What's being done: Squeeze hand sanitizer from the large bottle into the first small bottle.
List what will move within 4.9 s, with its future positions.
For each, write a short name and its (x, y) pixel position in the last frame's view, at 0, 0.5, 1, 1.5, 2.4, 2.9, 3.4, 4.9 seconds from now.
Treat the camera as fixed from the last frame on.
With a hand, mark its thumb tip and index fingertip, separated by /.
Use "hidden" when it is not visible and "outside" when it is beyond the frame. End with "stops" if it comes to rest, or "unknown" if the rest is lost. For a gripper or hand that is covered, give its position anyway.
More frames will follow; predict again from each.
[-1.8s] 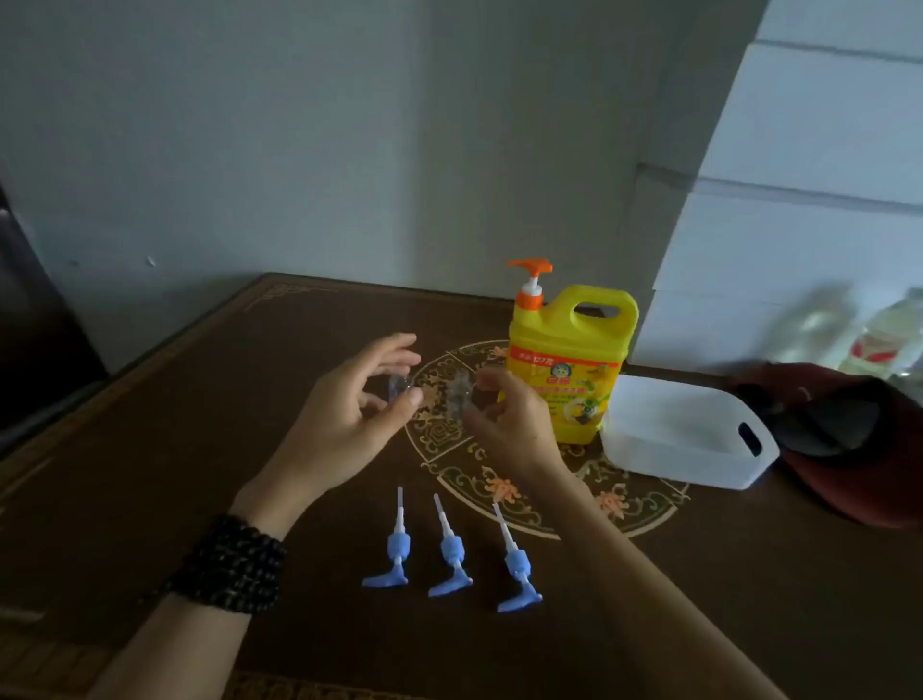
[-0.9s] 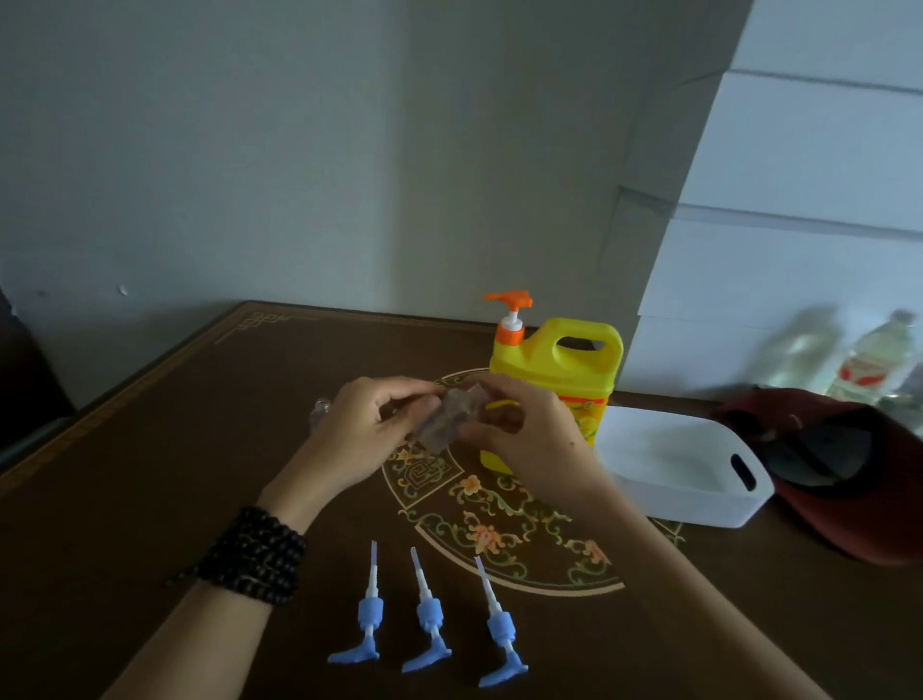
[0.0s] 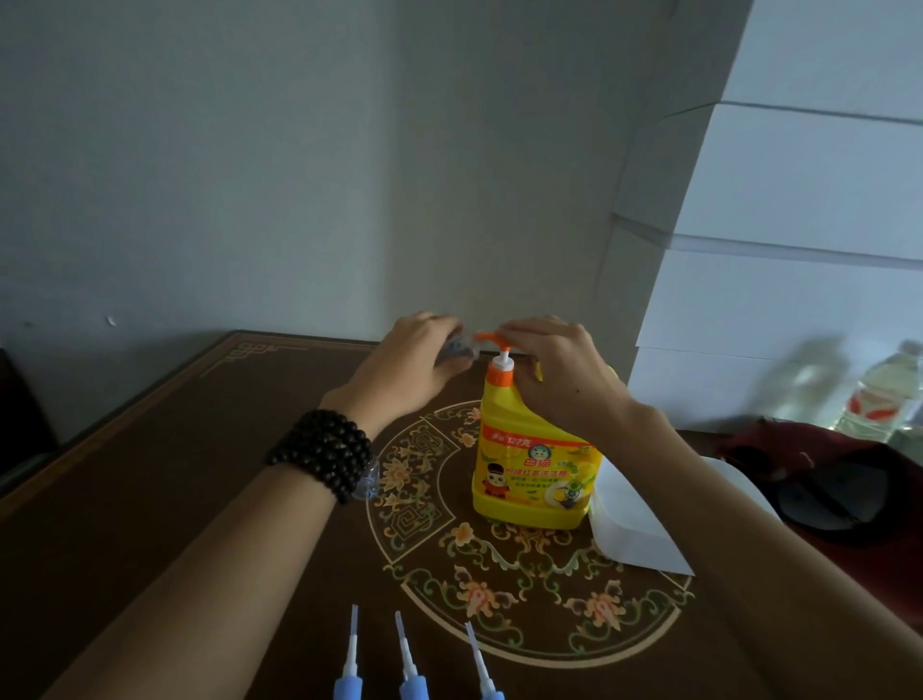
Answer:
left hand: (474, 355)/(460, 339) (469, 357)/(466, 347) (468, 361)/(469, 348) (464, 367)/(467, 363) (465, 362)/(461, 366) (467, 361)/(465, 360) (472, 357)/(468, 352) (475, 353)/(464, 352)
right hand: (531, 358)/(496, 334) (521, 358)/(496, 339) (526, 361)/(495, 341) (528, 361)/(500, 346) (515, 350)/(510, 350) (519, 343)/(507, 340) (523, 354)/(506, 337) (529, 348)/(507, 341)

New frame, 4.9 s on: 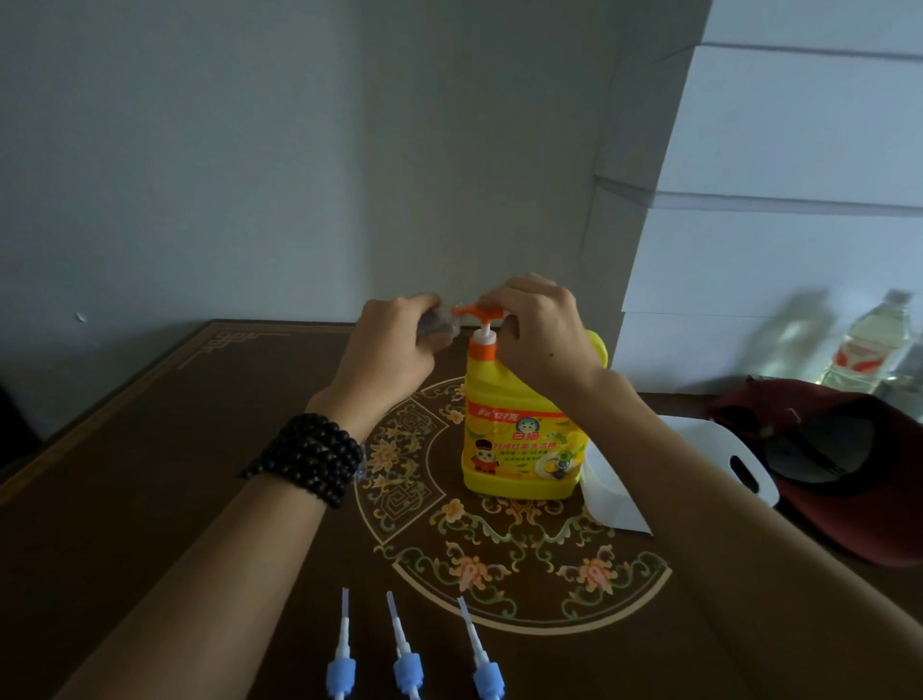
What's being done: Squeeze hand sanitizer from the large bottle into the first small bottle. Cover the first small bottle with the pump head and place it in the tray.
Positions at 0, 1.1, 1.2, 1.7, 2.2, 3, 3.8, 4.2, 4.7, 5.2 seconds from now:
small clear bottle: (436, 323) (438, 342) (438, 332) (438, 343) (439, 333) (436, 340) (435, 324) (407, 340) (388, 479) (368, 585)
blue pump head: (487, 678) (487, 678) (487, 678) (487, 678) (487, 678) (487, 678) (487, 678) (487, 678) (487, 678) (484, 697)
left hand: (452, 326)/(441, 325) (448, 350)/(443, 347) (450, 339)/(445, 336) (449, 351)/(446, 347) (453, 340)/(446, 336) (453, 349)/(444, 348) (451, 332)/(440, 322) (427, 350)/(411, 327) (403, 489)/(377, 434) (384, 598)/(357, 525)
right hand: (507, 317)/(485, 311) (510, 331)/(488, 332) (498, 317)/(483, 316) (512, 339)/(493, 337) (501, 322)/(488, 322) (511, 335)/(488, 331) (503, 326)/(483, 304) (493, 339)/(474, 310) (468, 502)/(461, 467) outside

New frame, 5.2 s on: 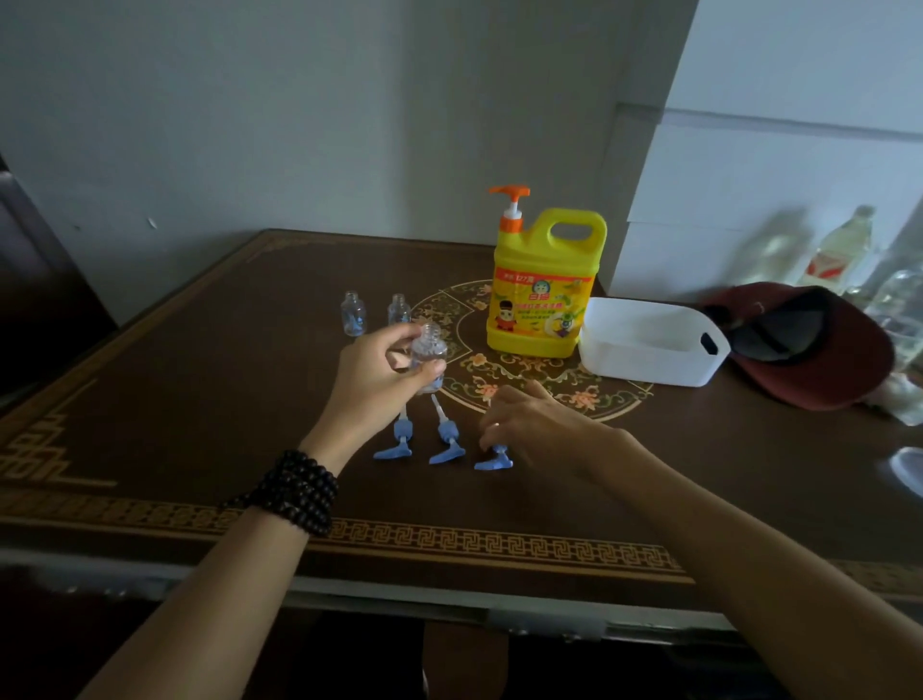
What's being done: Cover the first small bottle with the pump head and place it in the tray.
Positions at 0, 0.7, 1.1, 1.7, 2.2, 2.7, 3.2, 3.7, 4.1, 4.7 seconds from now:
small clear bottle: (428, 357) (460, 347) (481, 343) (492, 345) (494, 342) (506, 338) (531, 319) (632, 294) (602, 317) (599, 317)
blue pump head: (499, 449) (522, 276) (495, 315) (505, 317) (510, 312) (523, 315) (545, 297) (637, 273) (608, 296) (612, 299)
left hand: (440, 360)/(420, 322) (475, 361)/(472, 332) (497, 356)/(490, 325) (508, 350)/(489, 327) (508, 354)/(494, 327) (526, 352)/(506, 334) (549, 331)/(524, 314) (579, 304)/(567, 281) (540, 303)/(535, 288) (469, 293)/(467, 271)
right hand: (506, 451)/(478, 449) (523, 278)/(520, 268) (500, 323)/(495, 310) (515, 314)/(511, 288) (504, 313)/(505, 302) (515, 318)/(509, 304) (541, 296)/(537, 289) (641, 272)/(641, 263) (615, 298)/(611, 289) (590, 249)/(594, 238)

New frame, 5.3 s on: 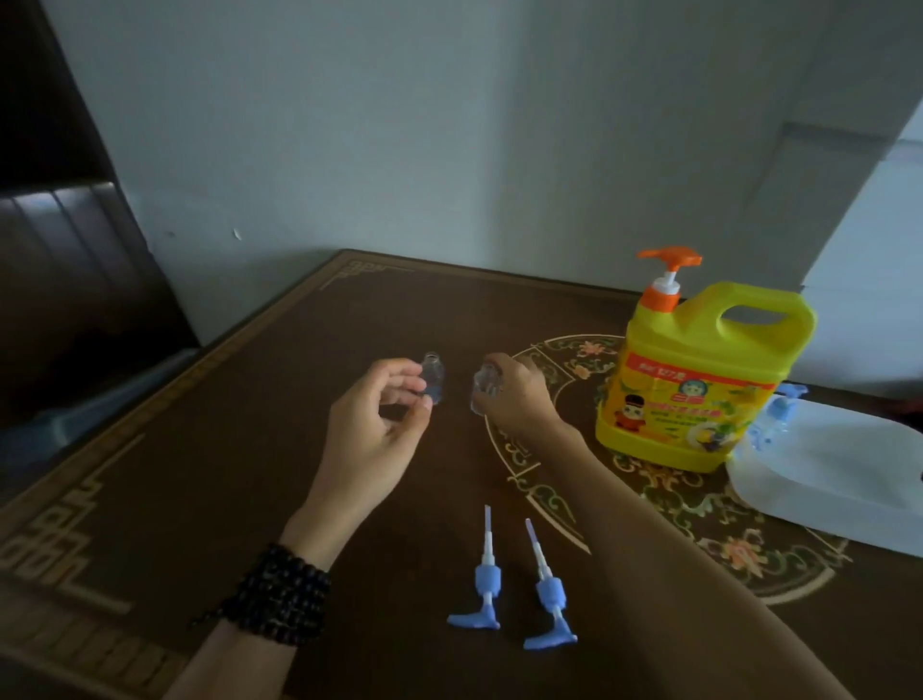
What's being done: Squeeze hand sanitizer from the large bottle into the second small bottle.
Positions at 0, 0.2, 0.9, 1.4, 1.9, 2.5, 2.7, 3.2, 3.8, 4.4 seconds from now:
small clear bottle: (485, 388) (493, 386) (588, 289) (623, 261) (627, 261) (626, 265) (622, 286) (624, 281) (622, 289) (621, 288)
left hand: (425, 402)/(422, 371) (421, 394)/(427, 365) (614, 308)/(605, 289) (630, 278)/(646, 243) (631, 273)/(654, 252) (635, 272)/(658, 249) (627, 293)/(649, 279) (626, 284)/(651, 272) (620, 296)/(646, 281) (620, 297)/(648, 286)
right hand: (478, 395)/(487, 359) (485, 391)/(498, 362) (700, 273)/(676, 244) (722, 269)/(677, 252) (712, 267)/(683, 255) (716, 266)/(680, 248) (714, 279)/(673, 273) (701, 271)/(675, 260) (699, 288)/(673, 273) (712, 292)/(674, 277)

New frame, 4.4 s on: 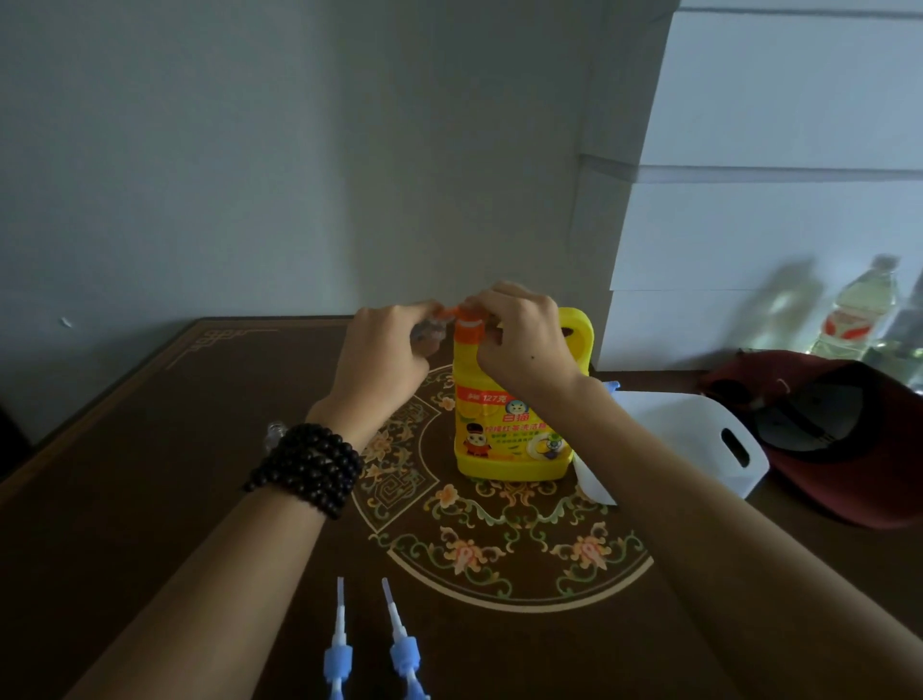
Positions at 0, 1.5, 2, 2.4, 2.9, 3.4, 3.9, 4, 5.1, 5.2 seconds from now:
small clear bottle: (427, 331) (425, 312) (424, 310) (428, 331) (427, 323) (425, 313) (424, 310) (422, 313) (415, 320) (404, 326)
left hand: (428, 340)/(450, 325) (433, 321)/(444, 297) (431, 322)/(444, 296) (434, 340)/(449, 317) (435, 332)/(447, 308) (434, 321)/(441, 296) (434, 319)/(441, 295) (433, 324)/(442, 302) (432, 328)/(429, 299) (425, 338)/(419, 307)
right hand: (495, 324)/(468, 314) (489, 304)/(468, 289) (489, 306)/(465, 294) (501, 324)/(471, 312) (491, 315)/(471, 307) (481, 305)/(469, 295) (491, 308)/(470, 292) (487, 310)/(474, 302) (497, 311)/(465, 287) (497, 317)/(463, 288)

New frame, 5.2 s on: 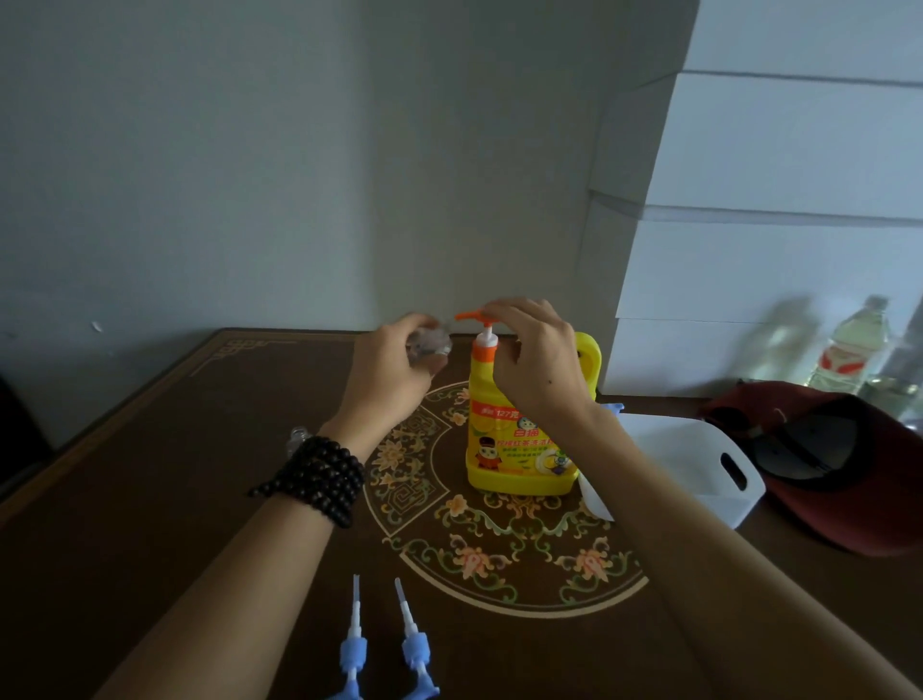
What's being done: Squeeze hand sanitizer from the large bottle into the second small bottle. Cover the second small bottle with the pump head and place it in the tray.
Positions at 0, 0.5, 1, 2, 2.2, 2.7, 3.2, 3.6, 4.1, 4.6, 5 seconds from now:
small clear bottle: (427, 342) (358, 464) (342, 564) (422, 534) (429, 534) (441, 532) (459, 537) (471, 528) (484, 514) (501, 504) (512, 515)
blue pump head: (415, 649) (415, 649) (419, 666) (452, 473) (452, 479) (456, 484) (471, 487) (491, 483) (506, 473) (520, 466) (525, 461)
left hand: (446, 354)/(441, 326) (379, 483)/(360, 432) (361, 581)/(343, 528) (445, 553)/(427, 504) (455, 548)/(434, 501) (465, 541)/(445, 501) (475, 546)/(463, 497) (493, 542)/(465, 502) (516, 540)/(494, 492) (527, 528)/(506, 484) (526, 531)/(527, 480)
right hand: (512, 337)/(483, 310) (445, 536)/(407, 518) (443, 642)/(397, 654) (458, 484)/(451, 465) (460, 492)/(451, 470) (474, 487)/(466, 464) (481, 496)/(468, 460) (490, 490)/(493, 479) (507, 482)/(506, 468) (522, 472)/(524, 458) (526, 472)/(519, 447)

